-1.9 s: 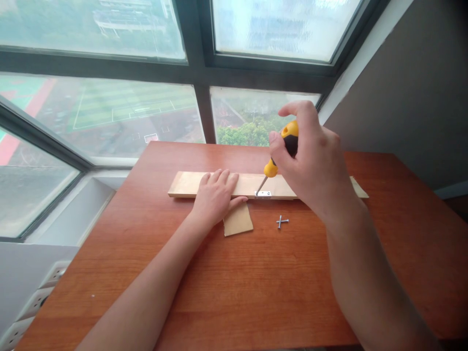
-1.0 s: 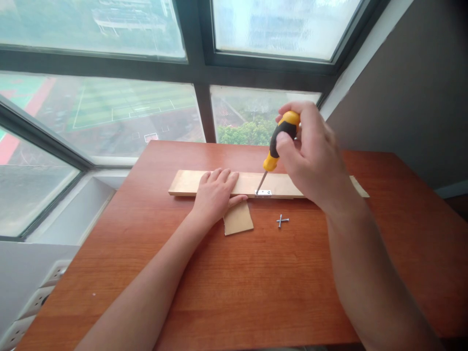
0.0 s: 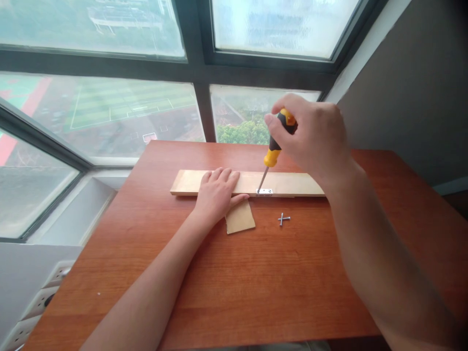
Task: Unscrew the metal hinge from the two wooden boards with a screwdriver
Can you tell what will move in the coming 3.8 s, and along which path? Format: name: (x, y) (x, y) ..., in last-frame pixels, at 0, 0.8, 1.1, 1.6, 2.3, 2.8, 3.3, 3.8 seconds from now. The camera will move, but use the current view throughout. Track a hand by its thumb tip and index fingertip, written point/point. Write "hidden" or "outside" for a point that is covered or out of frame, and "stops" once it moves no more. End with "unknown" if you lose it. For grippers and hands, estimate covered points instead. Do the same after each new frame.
right hand: (272, 118)/(271, 118) (267, 118)/(270, 125) (265, 126)/(266, 125) (265, 120)/(276, 124) (269, 124)/(266, 118) (270, 130)/(267, 124) (275, 135)/(262, 122) (272, 127)/(269, 119)

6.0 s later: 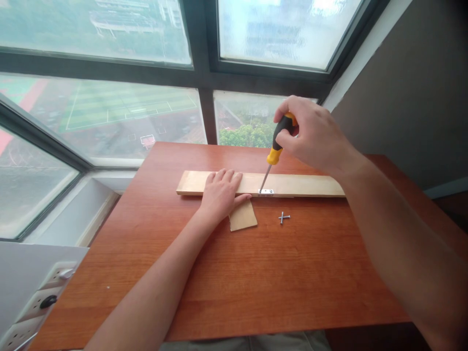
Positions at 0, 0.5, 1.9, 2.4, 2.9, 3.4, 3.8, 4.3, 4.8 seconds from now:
yellow and black screwdriver: (276, 149) (278, 144) (296, 157) (295, 155) (295, 156) (292, 155) stops
right hand: (285, 133)/(274, 126) (295, 130)/(279, 123) (296, 135)/(297, 132) (296, 134)/(287, 129) (298, 135)/(295, 134) (296, 138)/(288, 132) (297, 138)/(288, 123) (296, 140)/(285, 131) (289, 136)/(292, 127)

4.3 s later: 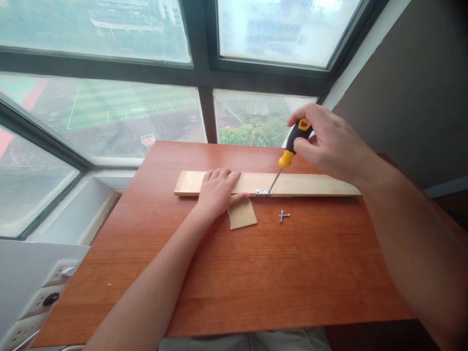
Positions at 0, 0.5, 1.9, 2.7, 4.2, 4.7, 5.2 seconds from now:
right hand: (295, 138)/(284, 129) (288, 134)/(291, 126) (292, 136)/(291, 134) (297, 135)/(292, 131) (292, 141)/(290, 133) (293, 135)/(294, 133) (299, 137)/(293, 127)

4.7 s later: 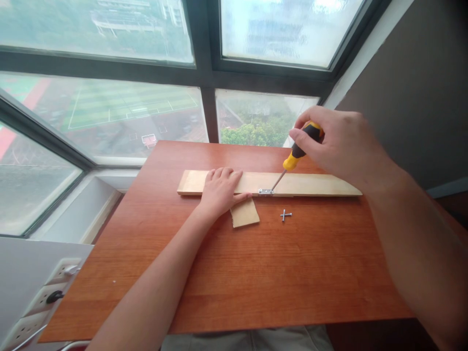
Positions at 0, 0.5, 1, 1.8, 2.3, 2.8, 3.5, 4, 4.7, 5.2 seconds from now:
right hand: (297, 134)/(297, 133) (302, 137)/(296, 127) (301, 145)/(289, 125) (300, 129)/(291, 133) (302, 126)/(287, 128) (294, 123)/(297, 130) (302, 127)/(300, 121) (297, 130)/(299, 128) (304, 134)/(298, 121) (296, 130)/(297, 129)

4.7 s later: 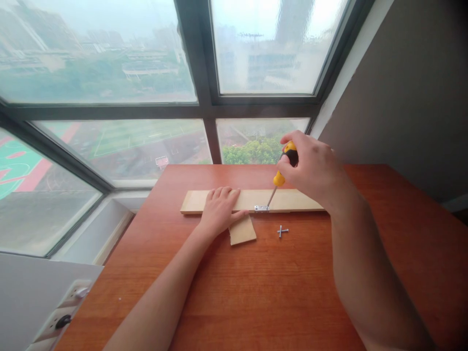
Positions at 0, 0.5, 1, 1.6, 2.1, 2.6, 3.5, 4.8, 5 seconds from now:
right hand: (286, 157)/(282, 145) (279, 154)/(282, 152) (282, 155)/(281, 152) (287, 157)/(281, 147) (285, 155)/(285, 149) (282, 153)/(286, 148) (283, 158)/(278, 148) (280, 157)/(277, 143) (276, 152)/(285, 142)

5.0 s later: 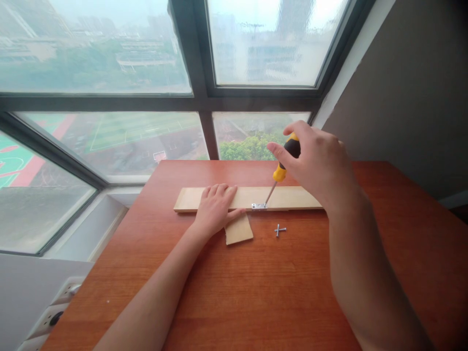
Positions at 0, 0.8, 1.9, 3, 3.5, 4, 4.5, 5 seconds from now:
yellow and black screwdriver: (283, 167) hidden (296, 210) (286, 179) (271, 176) (258, 178) (247, 182) (260, 178)
silver screw: (265, 205) (266, 205) (268, 206) (258, 236) stops

